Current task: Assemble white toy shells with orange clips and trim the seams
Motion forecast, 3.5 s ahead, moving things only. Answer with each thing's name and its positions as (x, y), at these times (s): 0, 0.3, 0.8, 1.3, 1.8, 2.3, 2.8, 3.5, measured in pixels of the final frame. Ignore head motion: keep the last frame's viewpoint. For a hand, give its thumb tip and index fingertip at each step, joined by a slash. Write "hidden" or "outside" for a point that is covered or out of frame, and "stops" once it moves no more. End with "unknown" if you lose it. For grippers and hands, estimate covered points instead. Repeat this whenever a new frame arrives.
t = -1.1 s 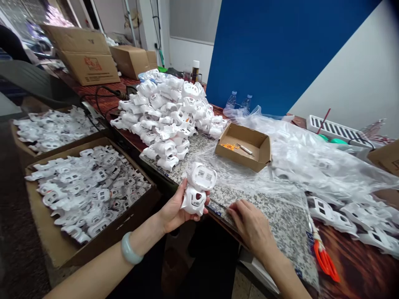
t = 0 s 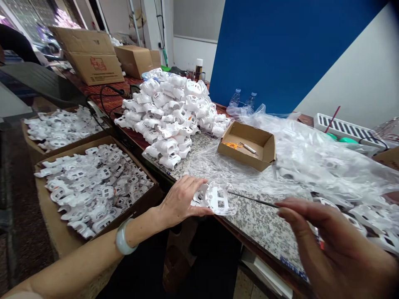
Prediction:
white toy shell: (213, 199) (214, 202) (213, 203) (214, 202) (216, 206) (211, 205) (187, 192) (192, 198)
thin metal file: (254, 200) (231, 205) (220, 207) (237, 198) (228, 199) (248, 198) (226, 202) (222, 204)
left hand: (215, 215)/(209, 183) (219, 220)/(212, 185) (222, 224)/(215, 188) (219, 220)/(213, 186) (221, 225)/(214, 189) (215, 222)/(209, 189) (178, 182)/(199, 198) (184, 187)/(206, 204)
right hand: (282, 217)/(279, 209) (249, 212)/(247, 210) (228, 213)/(224, 215) (253, 205)/(251, 205) (239, 203)/(238, 204) (273, 206)/(272, 201) (245, 210)/(245, 208) (234, 211)/(233, 211)

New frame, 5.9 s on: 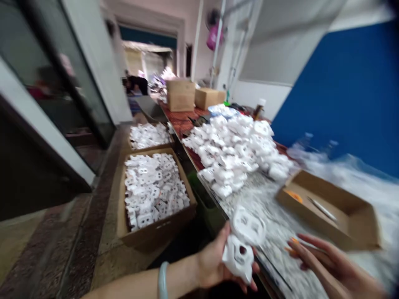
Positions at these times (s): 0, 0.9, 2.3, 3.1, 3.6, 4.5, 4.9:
white toy shell: (243, 243) (248, 254) (246, 272) (256, 295) (251, 280) (250, 276) (248, 281)
small orange clip: (291, 244) (249, 259) hidden hidden (248, 286) (243, 280) (245, 290)
left hand: (223, 221)/(259, 258) (232, 236)/(264, 274) (231, 251)/(259, 295) (242, 273)/outside (234, 253)/outside (233, 254)/outside (233, 260)/outside
right hand: (299, 246)/(294, 237) (268, 287)/(257, 263) (241, 298)/(241, 276) outside/(242, 291) outside/(262, 297) outside/(250, 288) outside/(245, 287)

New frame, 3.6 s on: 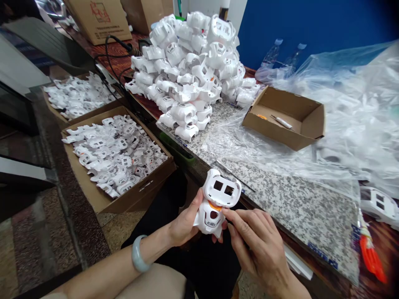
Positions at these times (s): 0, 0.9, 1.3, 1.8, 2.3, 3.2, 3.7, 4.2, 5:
white toy shell: (217, 202) (215, 200) (215, 204) (221, 218) (216, 203) (215, 197) (218, 200) (220, 204) (216, 204)
orange-handled scissors: (368, 248) (368, 248) (368, 248) (368, 248) (368, 248) (368, 248) (376, 254) (335, 249) (250, 239)
small orange clip: (215, 207) (210, 205) (212, 211) (215, 219) (213, 207) (215, 202) (217, 204) (218, 210) (214, 212)
left hand: (200, 188)/(228, 217) (197, 190)/(227, 215) (199, 194)/(226, 216) (203, 200)/(235, 234) (197, 189)/(229, 215) (204, 187)/(226, 201) (204, 187)/(233, 209) (202, 192)/(230, 213) (205, 199)/(221, 228)
right hand: (235, 228)/(224, 212) (225, 228)/(214, 210) (218, 230)/(210, 211) (231, 238)/(219, 223) (239, 235)/(227, 212) (313, 232)/(307, 209) (370, 245)/(363, 246) unknown

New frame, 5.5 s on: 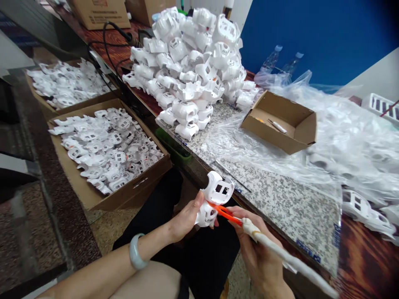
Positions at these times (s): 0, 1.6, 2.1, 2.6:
white toy shell: (213, 199) (210, 204) (203, 193) (220, 200)
small orange clip: (211, 203) (208, 206) (203, 193) (220, 203)
left hand: (201, 190)/(220, 214) (193, 188)/(222, 213) (189, 179)/(219, 201) (203, 182)/(233, 209)

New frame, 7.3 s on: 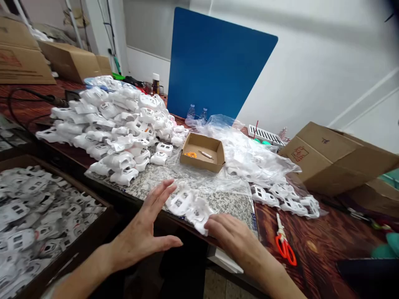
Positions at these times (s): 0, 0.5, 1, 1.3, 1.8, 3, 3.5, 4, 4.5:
thin metal file: (176, 205) (176, 205) (176, 205) (176, 205) (189, 201) (166, 206) (173, 207) (177, 207) (180, 207)
white toy shell: (190, 208) (163, 242) (152, 229) (155, 223) (176, 217) (175, 211) (171, 211) (152, 212) (143, 222)
left hand: (182, 236)/(177, 187) (150, 265)/(171, 218) (144, 250)/(153, 215) (153, 250)/(155, 206) (168, 239)/(173, 199) (168, 229)/(170, 194) (172, 228)/(173, 193) (143, 207)/(168, 209) (131, 212)/(162, 217)
right hand: (212, 236)/(205, 232) (191, 249)/(180, 248) (194, 210)/(196, 211) (194, 213)/(196, 218) (212, 194)/(213, 194) (188, 200)/(189, 201) (174, 212)/(176, 214) unknown

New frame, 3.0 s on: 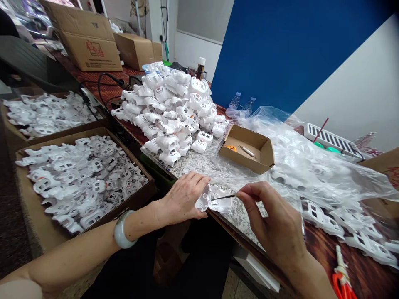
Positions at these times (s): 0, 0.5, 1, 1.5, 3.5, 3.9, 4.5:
white toy shell: (214, 199) (210, 198) (195, 195) (183, 201) hidden (212, 229) (197, 224)
small orange clip: hidden hidden hidden hidden hidden (226, 176) (210, 217)
left hand: (205, 214)/(211, 182) (210, 215)/(214, 182) (190, 188)/(208, 196) (175, 189)/(200, 201) unknown
right hand: (241, 195)/(243, 197) (222, 203)/(223, 205) unknown

